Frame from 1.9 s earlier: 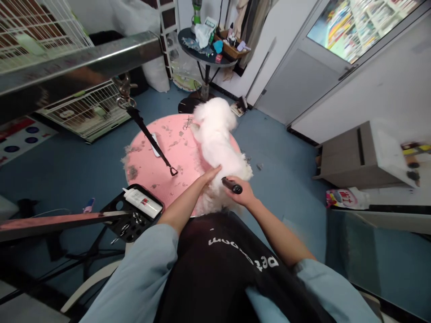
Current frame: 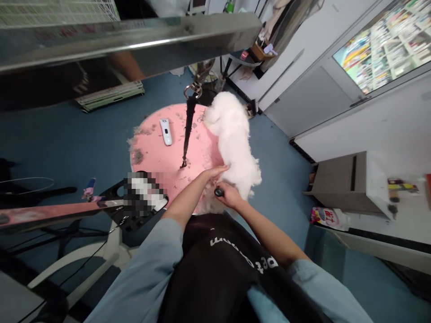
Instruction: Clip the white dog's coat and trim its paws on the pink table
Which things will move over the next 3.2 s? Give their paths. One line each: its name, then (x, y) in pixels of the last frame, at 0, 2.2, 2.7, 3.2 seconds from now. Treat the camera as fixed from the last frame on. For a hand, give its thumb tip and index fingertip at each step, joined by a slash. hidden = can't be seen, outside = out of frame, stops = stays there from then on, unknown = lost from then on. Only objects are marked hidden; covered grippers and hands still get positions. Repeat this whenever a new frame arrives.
black electric hair clipper: (220, 191) (254, 195) (251, 196) (249, 196)
fluffy white dog: (234, 144) (224, 140) (226, 139) (228, 138)
left hand: (230, 166)/(229, 172) (244, 166)/(255, 178) unknown
right hand: (219, 194)/(217, 188) (247, 203)/(249, 197) (244, 206)/(249, 199) (242, 203)/(246, 196)

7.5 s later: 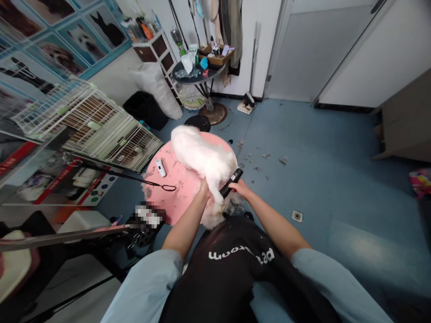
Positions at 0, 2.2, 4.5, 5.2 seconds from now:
black electric hair clipper: (232, 182) (229, 192) (212, 157) (199, 156)
fluffy white dog: (204, 159) (202, 158) (192, 151) (188, 147)
left hand: (211, 169)/(215, 173) (209, 174)/(215, 180) (207, 169)/(207, 170) (203, 172)/(206, 174)
right hand: (229, 185)/(230, 184) (222, 198)/(222, 194) (208, 163)/(211, 156) (198, 170)/(199, 160)

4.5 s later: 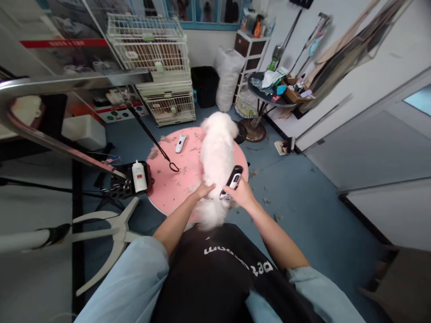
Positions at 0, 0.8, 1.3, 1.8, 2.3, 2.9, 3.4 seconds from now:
black electric hair clipper: (232, 181) (223, 171) (237, 181) (245, 179) (247, 183) (239, 200) (240, 204)
left hand: (217, 183)/(215, 182) (211, 182)/(212, 184) (216, 179)/(213, 176) (217, 181)/(209, 175) unknown
right hand: (225, 184)/(231, 180) (212, 183)/(219, 175) (232, 183)/(236, 184) (236, 184)/(238, 187) (238, 189)/(239, 187) (231, 202)/(234, 195) (229, 202)/(234, 197)

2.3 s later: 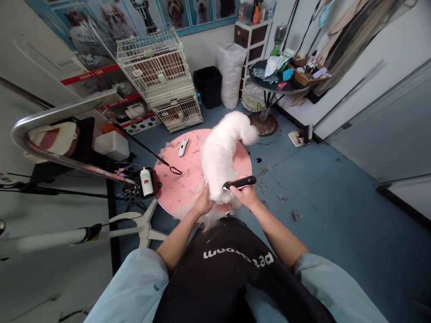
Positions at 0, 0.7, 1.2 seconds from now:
black electric hair clipper: (240, 183) (232, 201) (232, 205)
right hand: (230, 189)/(232, 187) (224, 203)/(228, 196) (221, 203)/(226, 198)

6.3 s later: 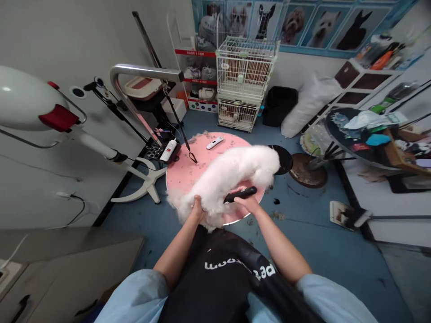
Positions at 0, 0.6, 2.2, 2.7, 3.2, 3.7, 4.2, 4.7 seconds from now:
black electric hair clipper: (241, 194) (228, 191) (200, 221) (197, 219) (234, 205) (234, 204) (234, 195) (228, 200)
fluffy white dog: (229, 172) (229, 166) hidden hidden (231, 162) (232, 161) (231, 161) (229, 165)
right hand: (234, 198)/(235, 192) (222, 197)/(224, 190) (195, 222)/(200, 214) (191, 218)/(196, 211) (222, 205)/(226, 201) (224, 206)/(227, 199) (228, 197)/(230, 192) (224, 202)/(226, 198)

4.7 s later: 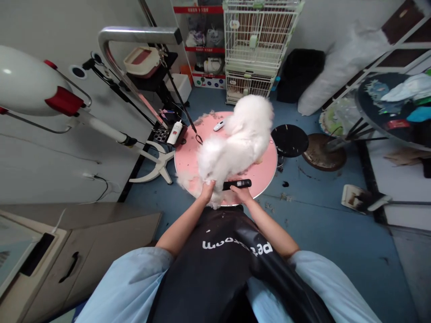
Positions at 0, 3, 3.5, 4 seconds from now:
black electric hair clipper: (237, 184) (235, 180) (231, 183) (220, 185)
left hand: (214, 178)/(214, 176) (208, 166)/(216, 166) (218, 168)/(223, 167) (216, 170)/(220, 170)
right hand: (232, 186)/(234, 182) (227, 184)/(227, 185) (223, 190)/(226, 185) (211, 192)/(216, 189)

